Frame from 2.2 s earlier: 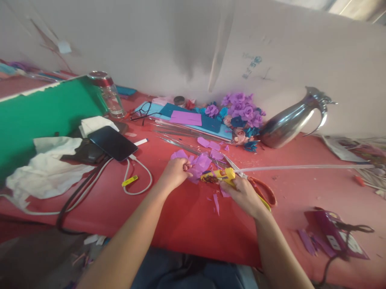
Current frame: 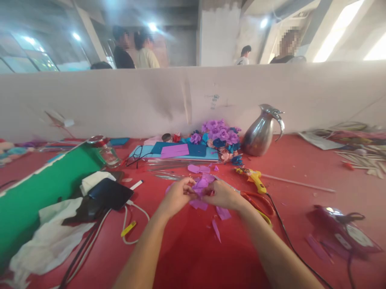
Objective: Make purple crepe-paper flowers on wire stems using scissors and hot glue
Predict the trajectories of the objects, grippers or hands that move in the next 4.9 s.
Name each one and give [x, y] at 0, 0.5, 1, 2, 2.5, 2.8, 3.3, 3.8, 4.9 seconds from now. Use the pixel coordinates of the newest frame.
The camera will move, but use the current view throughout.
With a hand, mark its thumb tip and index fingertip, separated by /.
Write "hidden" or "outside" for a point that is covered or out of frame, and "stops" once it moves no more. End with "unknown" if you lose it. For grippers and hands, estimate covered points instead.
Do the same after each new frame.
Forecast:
purple crepe-paper flower on wire stem: [195, 186] [196, 164] [198, 167] [201, 172] stops
purple crepe-paper petal: [205, 184] [211, 172] [208, 172] [207, 171] [207, 171] [207, 171] [204, 174] hidden hidden
left hand: [200, 196]/[197, 187] [198, 172]/[195, 174] unknown
right hand: [205, 198]/[203, 202] [217, 171]/[218, 176] [215, 173]/[215, 178] [210, 175]/[209, 184] [209, 176]/[207, 183] [208, 176]/[205, 184] [208, 181]/[203, 176] [203, 182]/[202, 178] [207, 182]/[205, 173]

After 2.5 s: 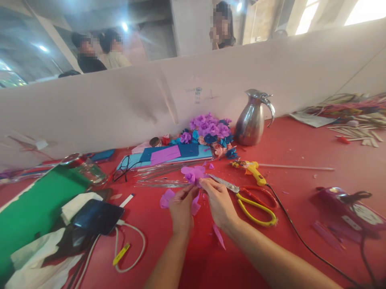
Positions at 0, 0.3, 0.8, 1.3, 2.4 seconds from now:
right hand: [200, 181]/[199, 189] [199, 181]/[198, 191] [201, 186]/[196, 181] [194, 189]/[193, 184] [200, 188]/[197, 178]

